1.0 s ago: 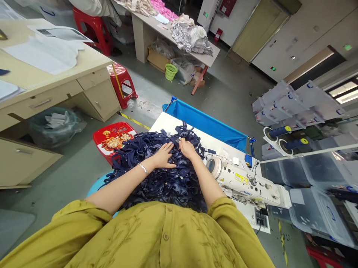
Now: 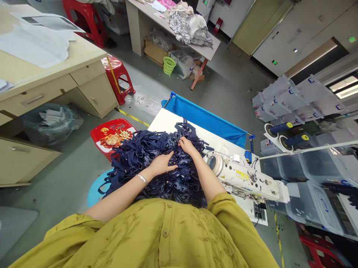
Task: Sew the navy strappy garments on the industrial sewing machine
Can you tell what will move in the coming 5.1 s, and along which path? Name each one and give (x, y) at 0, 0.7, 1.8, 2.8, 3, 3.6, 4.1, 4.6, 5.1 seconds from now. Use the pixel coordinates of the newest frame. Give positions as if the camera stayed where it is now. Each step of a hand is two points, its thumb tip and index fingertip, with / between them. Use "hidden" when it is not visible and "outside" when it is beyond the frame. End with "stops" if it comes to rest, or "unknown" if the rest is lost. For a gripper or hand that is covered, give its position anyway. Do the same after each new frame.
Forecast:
left hand: (176, 166)/(173, 152) (176, 165)/(173, 154) (177, 163)/(171, 160) (176, 156)/(171, 156) (175, 156)/(171, 157) (177, 157)/(171, 158) (177, 159)/(171, 159) (177, 160)/(171, 160) (178, 153)/(169, 149)
right hand: (181, 140)/(178, 141) (177, 137)/(175, 137) (182, 135)/(178, 136) (180, 143)/(179, 143) (179, 145)/(178, 147) (175, 139)/(174, 139) (179, 144)/(178, 146) (176, 135)/(174, 136) (180, 141)/(179, 141)

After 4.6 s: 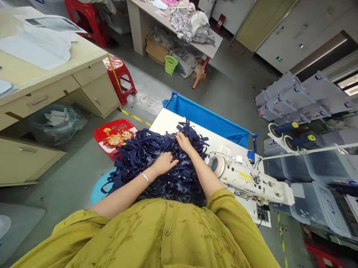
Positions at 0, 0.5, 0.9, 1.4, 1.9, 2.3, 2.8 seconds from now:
left hand: (178, 162)/(172, 162) (180, 155)/(170, 151) (178, 159)/(168, 159) stops
right hand: (177, 137)/(175, 137) (181, 143)/(180, 143) (174, 148)/(173, 149) (173, 140)/(172, 140) (177, 145)/(176, 147) (177, 137)/(172, 137) (174, 143)/(174, 143)

